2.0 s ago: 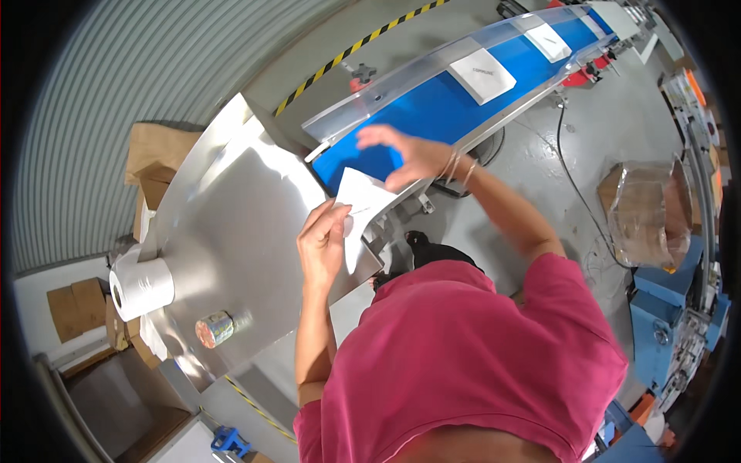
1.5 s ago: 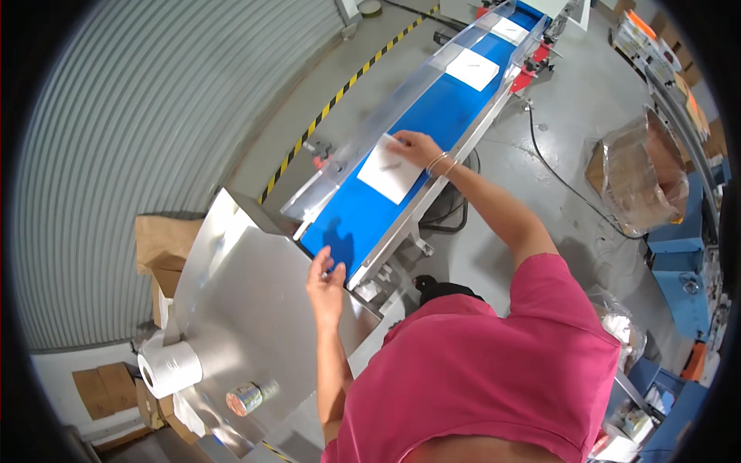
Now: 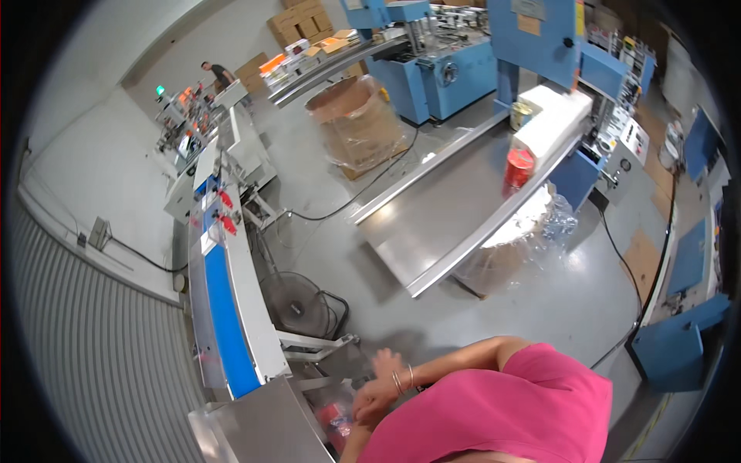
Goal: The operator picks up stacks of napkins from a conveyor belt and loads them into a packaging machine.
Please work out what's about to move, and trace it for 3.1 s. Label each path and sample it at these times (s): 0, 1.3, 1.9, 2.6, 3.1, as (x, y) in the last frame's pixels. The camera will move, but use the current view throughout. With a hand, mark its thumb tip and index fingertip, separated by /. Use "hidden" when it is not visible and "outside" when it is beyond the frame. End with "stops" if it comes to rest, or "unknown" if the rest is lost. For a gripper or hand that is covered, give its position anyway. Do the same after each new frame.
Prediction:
red can: (518, 170) (518, 170) (515, 175) (474, 154) (474, 154)
left hand: (399, 369)/(395, 360) (544, 230)/(546, 219) (517, 192)/(507, 166) (530, 179)/(506, 163) (522, 173)/(493, 165)
right hand: (361, 413)/(360, 411) (514, 203)/(513, 199) (529, 176)/(521, 162) (546, 151)/(544, 142) (573, 127)/(576, 118)

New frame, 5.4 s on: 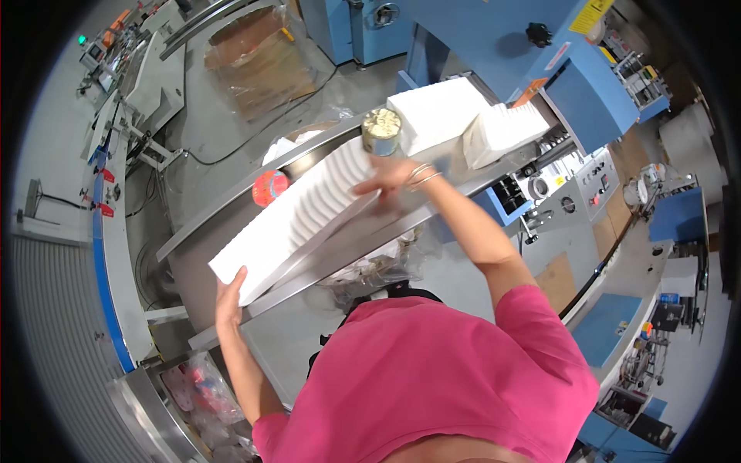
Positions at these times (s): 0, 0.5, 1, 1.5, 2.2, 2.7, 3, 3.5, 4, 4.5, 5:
long row of white napkins: (296, 218) (307, 212) (306, 215) (323, 202) (323, 204) (308, 213) (292, 231) (267, 249) (254, 236) (194, 415) outside
red can: (271, 188) (266, 188) (361, 139) (419, 167) (442, 143) (463, 149) (463, 149) (463, 149) (463, 149) hidden hidden
left hand: (244, 269)/(228, 260) (258, 259)/(239, 248) (253, 265)/(236, 251) (247, 265)/(236, 253) (245, 266)/(234, 254) (247, 265)/(235, 256) (244, 272)/(234, 261) (225, 277)/(225, 273) (223, 280)/(207, 261) (205, 435)/(180, 421) outside
right hand: (357, 194)/(365, 159) (274, 201)/(276, 174) (352, 164)/(374, 111) (407, 167)/(429, 148) (434, 148)/(461, 134) (369, 137)/(389, 136) (347, 174)/(379, 151) (326, 209)/(331, 197) (319, 198)/(314, 173) (211, 307)/(187, 276) (153, 415)/(149, 409)

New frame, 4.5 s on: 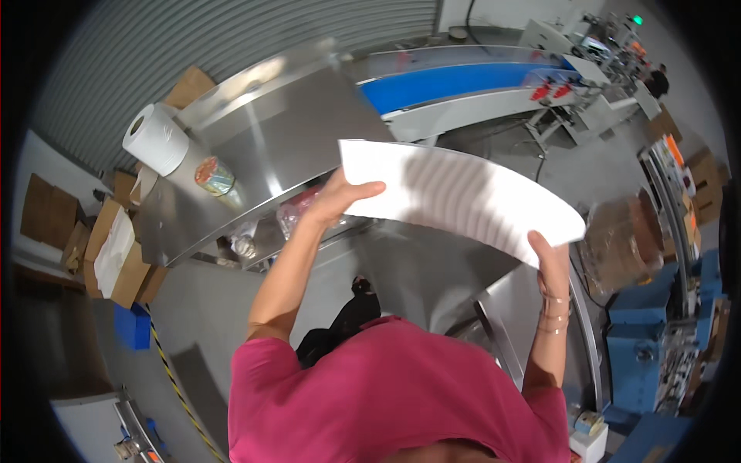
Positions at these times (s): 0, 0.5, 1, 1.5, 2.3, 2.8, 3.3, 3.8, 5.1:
long row of white napkins: (461, 191) (305, 155) (309, 144) (334, 147) (327, 143) (334, 135) (337, 134) stops
small white napkin stack: hidden hidden hidden hidden hidden hidden hidden (393, 87) (427, 112)
left hand: (384, 188)/(381, 161) (250, 179)/(255, 183) (311, 165)/(318, 194) (393, 148)/(398, 161) (394, 137)/(393, 150) (386, 139)/(374, 123) (382, 139)/(381, 126) (381, 142)/(383, 130) (376, 139)/(373, 127)
right hand: (532, 236)/(540, 213) (353, 129)/(352, 126) (311, 109)/(313, 104) (274, 150)/(265, 151) (400, 142)/(379, 131) (389, 142)/(375, 131) (392, 141)/(378, 126) (391, 135)/(383, 129) (429, 117)/(436, 108)

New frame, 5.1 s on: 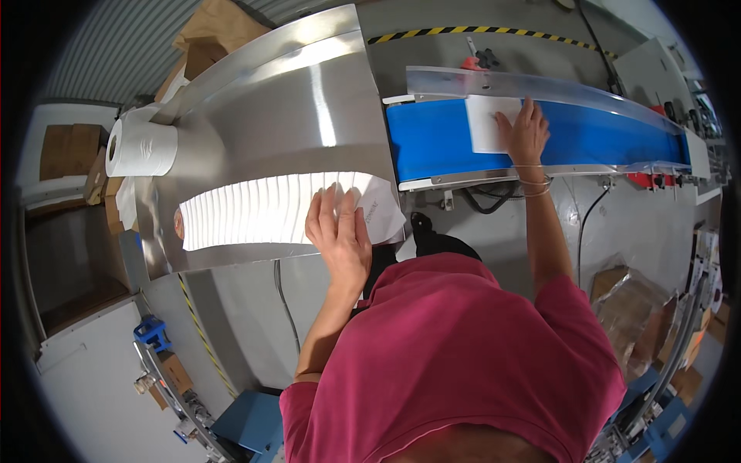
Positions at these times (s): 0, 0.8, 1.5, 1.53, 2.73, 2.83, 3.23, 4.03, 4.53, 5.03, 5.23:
long row of white napkins: (284, 210) (271, 208) (263, 209) (262, 210) (262, 210) (264, 208) (254, 209) stops
small white napkin stack: (493, 124) (652, 136) (652, 136) (652, 136) hidden hidden hidden hidden hidden hidden hidden
small white napkin stack: hidden (447, 144) (586, 127) (586, 127) (586, 127) (586, 127) hidden hidden hidden hidden hidden
small white napkin stack: hidden hidden (371, 192) (376, 186) (612, 129) (612, 129) (612, 129) hidden hidden hidden hidden
small white napkin stack: hidden hidden hidden hidden (471, 126) (623, 117) stops
small white napkin stack: hidden hidden hidden hidden hidden hidden (333, 194) (588, 117) stops
small white napkin stack: hidden hidden hidden hidden hidden hidden hidden (340, 196) (476, 124) (514, 124) (514, 124)
small white napkin stack: hidden hidden hidden hidden hidden hidden hidden hidden hidden (343, 197) (412, 145)
left hand: (357, 213)/(354, 193) (350, 204)/(343, 190) (343, 205)/(338, 190) (342, 204)/(334, 189) (329, 204)/(322, 187) (331, 206)/(325, 188) (326, 205)/(320, 191) (320, 203)/(316, 190) (310, 204)/(304, 187) (310, 203)/(303, 194) (299, 202)/(290, 187)
right hand: (497, 111)/(517, 100) (459, 128)/(462, 122) (394, 178)/(388, 164) (405, 167)/(403, 158) (494, 110)/(508, 102) (458, 130)/(463, 106) (372, 185)/(370, 170) (352, 195)/(340, 173) (461, 116)/(471, 96) (355, 190)/(347, 171) (421, 129)/(427, 131)

